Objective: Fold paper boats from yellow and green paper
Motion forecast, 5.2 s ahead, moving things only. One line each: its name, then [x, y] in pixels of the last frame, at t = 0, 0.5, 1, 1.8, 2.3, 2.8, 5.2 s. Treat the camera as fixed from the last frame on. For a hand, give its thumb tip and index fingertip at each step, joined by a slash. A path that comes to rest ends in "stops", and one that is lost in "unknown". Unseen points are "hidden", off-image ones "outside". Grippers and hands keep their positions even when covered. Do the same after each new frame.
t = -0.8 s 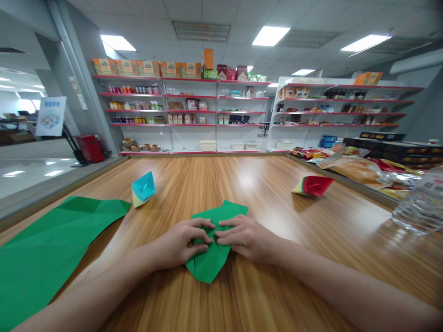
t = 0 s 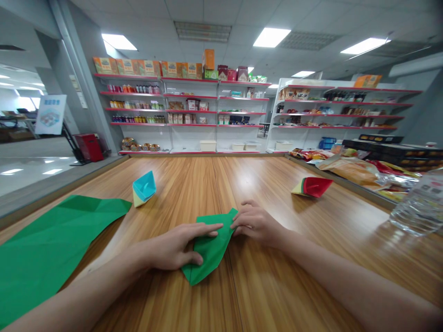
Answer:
folded green paper: [210, 243] [215, 254] [213, 245] [209, 244] [211, 246] [208, 248] [216, 227]
left hand: [202, 263]/[222, 228] [206, 263]/[235, 259] [208, 248]/[227, 235] [210, 243]/[218, 224] [209, 254]/[216, 225] [205, 265]/[217, 226] [206, 242]/[214, 230]
right hand: [234, 230]/[233, 233] [228, 230]/[224, 211] [226, 240]/[220, 224] [228, 235]/[220, 222] [231, 239]/[217, 229] [231, 319]/[216, 327] [233, 266]/[222, 278]

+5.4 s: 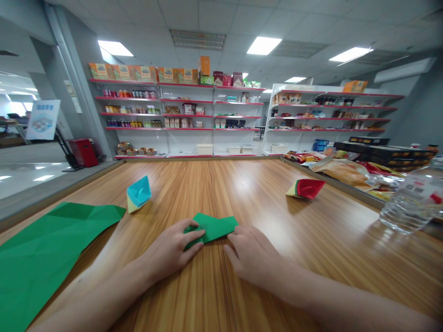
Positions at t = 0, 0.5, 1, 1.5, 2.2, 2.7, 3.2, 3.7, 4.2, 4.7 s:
left hand: [201, 243]/[208, 233] [210, 246]/[218, 218] [219, 260]/[210, 212] [214, 254]/[208, 210] [216, 253]/[215, 216] [214, 251]/[213, 214] [207, 250]/[204, 205] [208, 242]/[207, 207] [201, 239]/[201, 208] [202, 225]/[205, 209]
right hand: [226, 245]/[228, 251] [217, 249]/[213, 216] [221, 243]/[213, 211] [216, 245]/[203, 227] [216, 247]/[204, 221] [216, 246]/[206, 219] [217, 245]/[213, 209] [222, 248]/[218, 221] [226, 240]/[221, 210] [227, 230]/[219, 209]

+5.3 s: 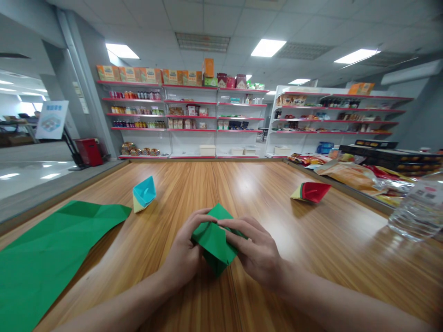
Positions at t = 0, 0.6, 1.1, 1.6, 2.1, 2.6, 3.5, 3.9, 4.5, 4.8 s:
folded green paper: [217, 239] [217, 241] [216, 243] [232, 247] [229, 247] [223, 262] [223, 275] [225, 273] [223, 249] [221, 252]
left hand: [207, 235]/[217, 222] [205, 237]/[214, 230] [203, 233]/[214, 219] [214, 243]/[216, 214] [219, 253]/[218, 245] [221, 250]/[223, 231] [217, 253]/[224, 251] [220, 257]/[224, 248] [215, 230]/[218, 222] [212, 230]/[216, 222]
right hand: [234, 242]/[219, 230] [233, 255]/[221, 262] [238, 237]/[233, 237] [231, 228]/[233, 240] [242, 211]/[234, 223] [228, 234]/[223, 245] [224, 243]/[231, 253] [223, 242]/[234, 252] [231, 227]/[226, 228] [229, 228]/[222, 225]

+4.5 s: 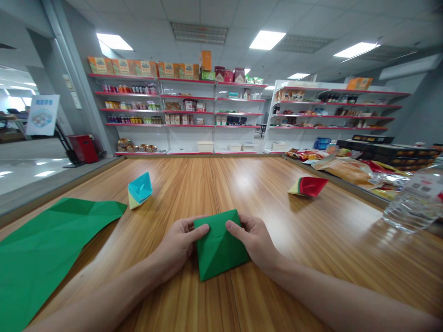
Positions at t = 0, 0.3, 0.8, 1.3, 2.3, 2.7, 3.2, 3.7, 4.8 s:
folded green paper: [220, 244] [218, 247] [227, 224] [217, 219] [207, 230] [208, 234] [208, 245] [212, 233] [212, 243]
left hand: [211, 226]/[215, 217] [208, 225]/[213, 217] [212, 229]/[219, 220] [207, 220]/[212, 216] [205, 220]/[207, 214] [204, 222]/[210, 217] [190, 254]/[213, 217] [204, 247]/[202, 201] [214, 250]/[223, 239]
right hand: [228, 222]/[223, 223] [225, 223]/[219, 220] [239, 209]/[232, 209] [223, 228]/[221, 235] [223, 238]/[216, 221] [214, 279]/[208, 236] [216, 300]/[203, 247] [215, 277]/[210, 231] [215, 280]/[207, 246]

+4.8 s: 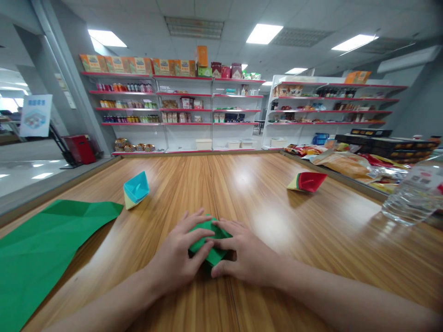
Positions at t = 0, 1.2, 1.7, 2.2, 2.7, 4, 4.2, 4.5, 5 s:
folded green paper: [209, 242] [206, 240] [208, 241] [210, 250] [210, 261] [217, 226] [216, 224] [218, 224] [211, 230]
left hand: [211, 249]/[220, 238] [207, 238]/[215, 235] [206, 230]/[210, 233] [211, 237]/[212, 245] [210, 236]/[210, 250] [207, 224]/[210, 241] [204, 223]/[206, 239] [211, 229]/[213, 229] [211, 231]/[213, 230]
right hand: [212, 279]/[204, 245] [224, 237]/[225, 233] [223, 229]/[220, 232] [225, 233]/[230, 243] [223, 231]/[221, 225] [216, 239]/[218, 248] [217, 237]/[216, 246] [219, 236]/[219, 246] [214, 245]/[228, 268]

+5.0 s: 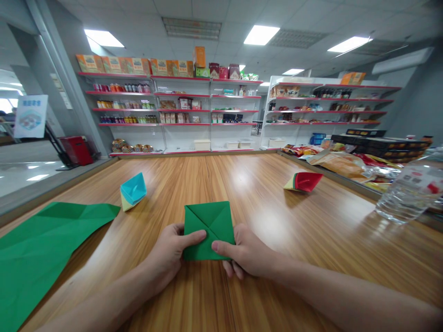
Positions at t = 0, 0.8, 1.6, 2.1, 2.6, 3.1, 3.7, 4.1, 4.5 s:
folded green paper: [208, 231] [205, 236] [210, 266] [205, 251] [204, 242] [205, 257] [211, 234] [204, 231] [212, 237]
left hand: [208, 232]/[210, 230] [186, 211]/[200, 218] [204, 234]/[215, 235] [199, 224]/[201, 213] [204, 239]/[205, 215] [207, 249]/[211, 226] [216, 255]/[222, 243] [201, 226]/[210, 232] [212, 237]/[217, 236]
right hand: [212, 245]/[225, 268] [216, 238]/[230, 259] [223, 237]/[207, 235] [224, 235]/[208, 229] [223, 243]/[206, 238] [219, 259]/[205, 264] [215, 252]/[211, 246] [221, 226]/[223, 238] [225, 219]/[224, 207]

